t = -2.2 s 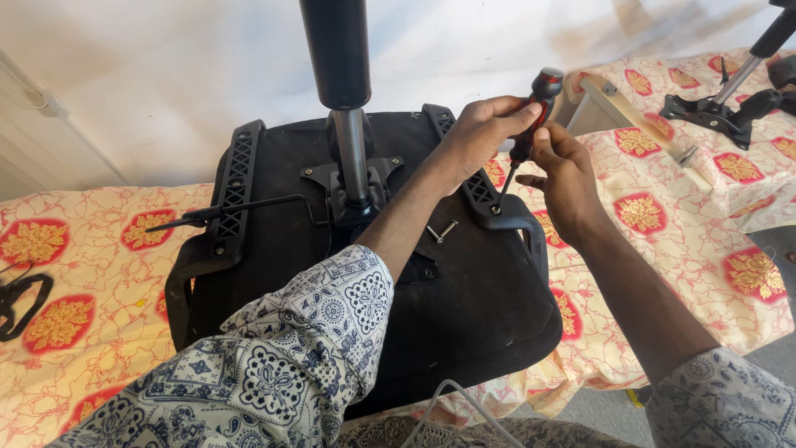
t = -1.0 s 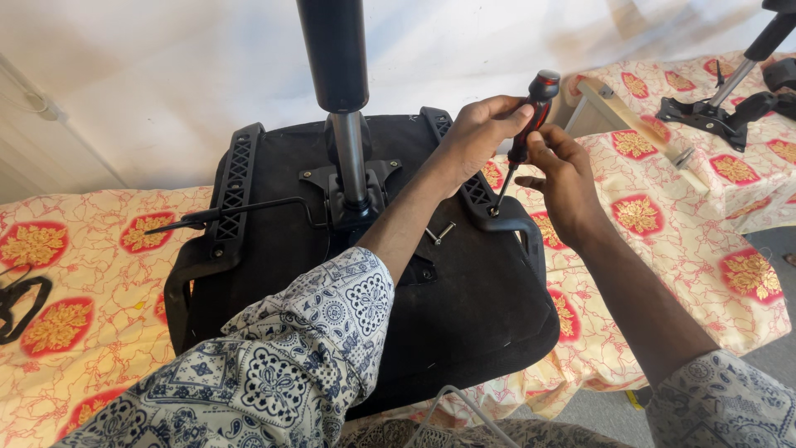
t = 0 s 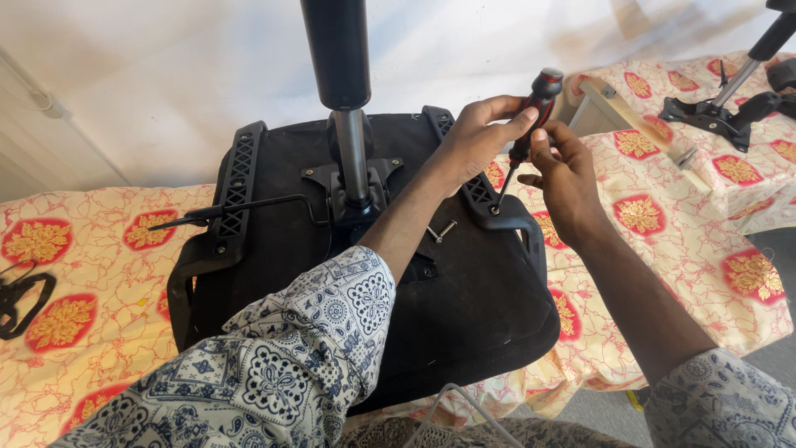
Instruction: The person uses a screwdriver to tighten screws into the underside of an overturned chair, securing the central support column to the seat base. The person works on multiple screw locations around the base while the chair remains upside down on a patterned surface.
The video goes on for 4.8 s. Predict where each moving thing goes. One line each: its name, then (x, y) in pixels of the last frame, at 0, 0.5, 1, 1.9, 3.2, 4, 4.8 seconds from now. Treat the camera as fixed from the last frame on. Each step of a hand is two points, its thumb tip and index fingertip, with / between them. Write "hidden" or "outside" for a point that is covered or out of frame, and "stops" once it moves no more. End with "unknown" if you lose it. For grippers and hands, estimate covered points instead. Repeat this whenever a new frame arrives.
right hand: (537, 131)/(521, 136) (533, 134)/(519, 135) (537, 134)/(522, 135) (519, 145)/(533, 133) (534, 136)/(529, 132) (523, 145)/(532, 135) (528, 139)/(529, 139)

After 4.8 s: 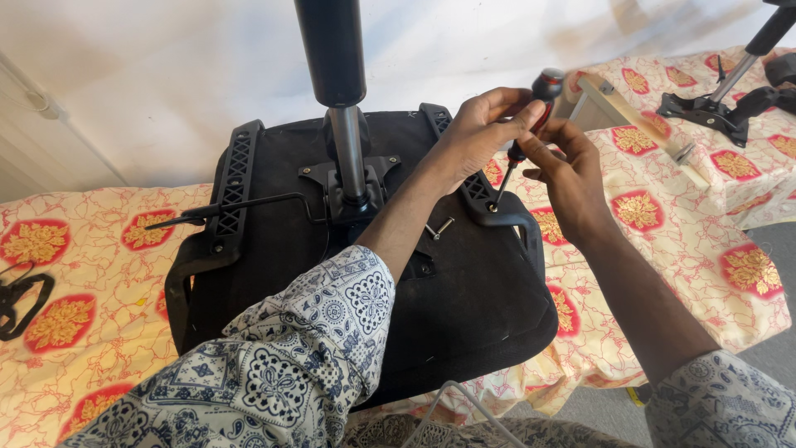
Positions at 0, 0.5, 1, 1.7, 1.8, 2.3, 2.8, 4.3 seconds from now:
left hand: (536, 113)/(535, 103) (536, 114)/(531, 95) (535, 121)/(527, 112) (532, 106)/(535, 101) (535, 111)/(531, 99) (538, 111)/(538, 100) (534, 113)/(511, 115) (534, 109)/(538, 104)

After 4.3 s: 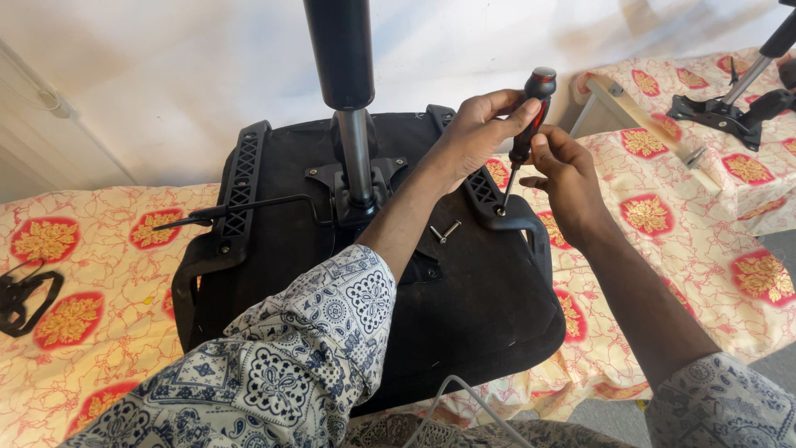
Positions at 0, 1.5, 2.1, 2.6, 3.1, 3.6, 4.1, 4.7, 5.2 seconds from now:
red and black screwdriver: (526, 129) (530, 130) (529, 131) (527, 129) (522, 129) (502, 122) (475, 117) (431, 130) (430, 147)
silver screw: (501, 210) (503, 209) (500, 209) (502, 207) (498, 205) (500, 204) (495, 192) (433, 225) (421, 236)
left hand: (537, 110)/(541, 104) (543, 119)/(524, 120) (542, 111)/(546, 108) (534, 112)/(539, 100) (545, 124)/(538, 111) (525, 108)/(514, 103) (496, 96)/(487, 102) (446, 76)/(455, 92) (449, 91)/(457, 112)
right hand: (538, 135)/(519, 136) (531, 140)/(527, 139) (535, 137)/(522, 144) (530, 137)/(522, 138) (526, 141)/(519, 131) (492, 215)/(504, 205) (496, 187)/(503, 184) (440, 217)/(443, 218) (442, 236)/(436, 230)

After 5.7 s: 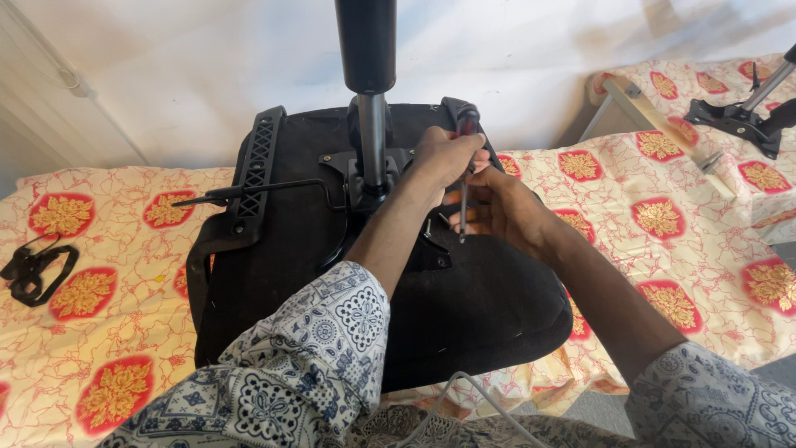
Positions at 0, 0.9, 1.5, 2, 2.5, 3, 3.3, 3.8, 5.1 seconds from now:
red and black screwdriver: (465, 164) (519, 204) (481, 220) (475, 156) (462, 99) (477, 112) (482, 122) (473, 127) (472, 117)
black office chair: (379, 244) (378, 250) (384, 253) (390, 252) (386, 251) (396, 250) (404, 251) (384, 246) (395, 253)
left hand: (479, 143)/(480, 155) (365, 200)/(348, 212) (404, 190)/(376, 189) (367, 197)/(379, 172) (374, 103)/(358, 123) (399, 118)/(377, 119) (404, 118)/(378, 119) (379, 114)/(361, 120) (390, 121)/(364, 126)
right hand: (474, 176)/(455, 188) (490, 175)/(501, 203) (452, 216)/(466, 222) (460, 146)/(468, 160) (458, 102)/(466, 93) (474, 117)/(484, 110) (475, 131)/(482, 118) (468, 134)/(473, 118) (471, 114)/(480, 105)

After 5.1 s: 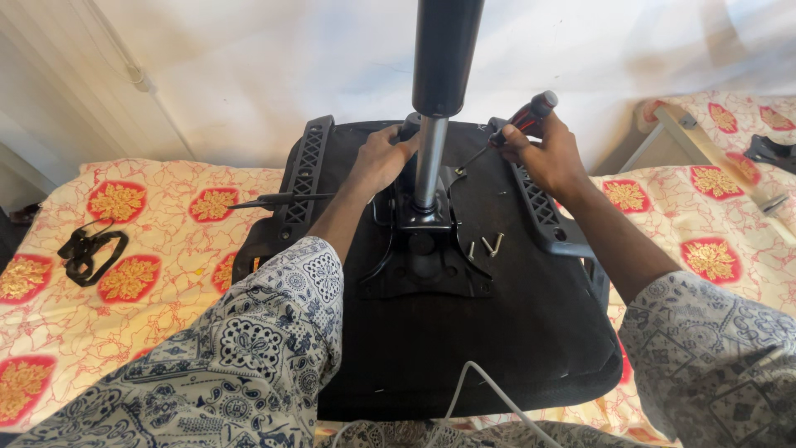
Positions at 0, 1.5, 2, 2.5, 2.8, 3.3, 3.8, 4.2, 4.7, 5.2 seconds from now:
red and black screwdriver: (510, 129) (476, 103) (485, 102) (473, 104) (479, 101) (479, 104) (474, 99) stops
left hand: (428, 130)/(402, 134) (492, 69)/(498, 58) (491, 72)/(498, 61) (494, 71)/(492, 56) (499, 72)/(501, 71) (490, 74)/(495, 61) (491, 72)/(493, 59) (488, 82)/(493, 66) (489, 77)/(485, 74) (480, 68)/(491, 62)
right hand: (509, 126)/(518, 118) (466, 101)/(491, 100) (480, 100)/(490, 98) (460, 99)/(487, 91) (468, 101)/(488, 92) (473, 111)/(476, 100) (465, 92)/(486, 85) (468, 99)/(476, 95) (468, 110)/(473, 99) (473, 92)/(475, 82)

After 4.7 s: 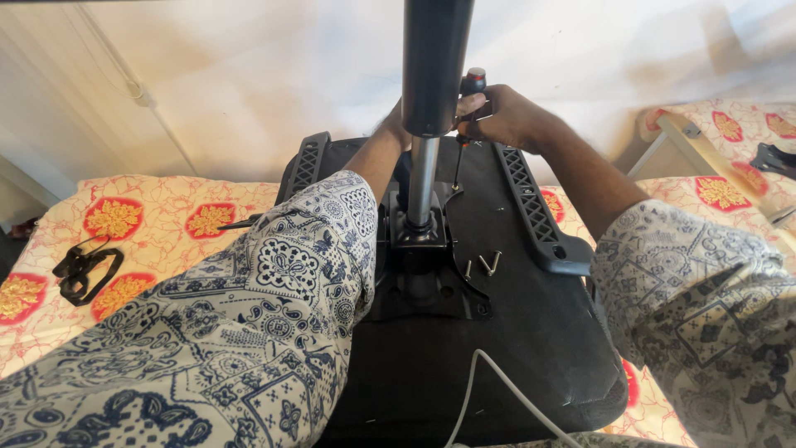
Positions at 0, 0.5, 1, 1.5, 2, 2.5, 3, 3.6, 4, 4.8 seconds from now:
left hand: (481, 101)/(477, 98) (471, 94)/(483, 87) (475, 94)/(484, 78) (475, 99)/(478, 89) (477, 99)/(478, 92) (487, 102)/(477, 104) (473, 98)/(472, 96) (472, 96)/(467, 91) (470, 96)/(474, 95) (469, 89)/(474, 87)
right hand: (462, 133)/(467, 122) (466, 115)/(467, 105) (466, 117)/(468, 111) (465, 118)/(469, 120) (466, 113)/(471, 108) (461, 117)/(469, 106) (458, 116)/(471, 105) (462, 112)/(471, 104) (460, 115)/(475, 101) (459, 111)/(461, 110)

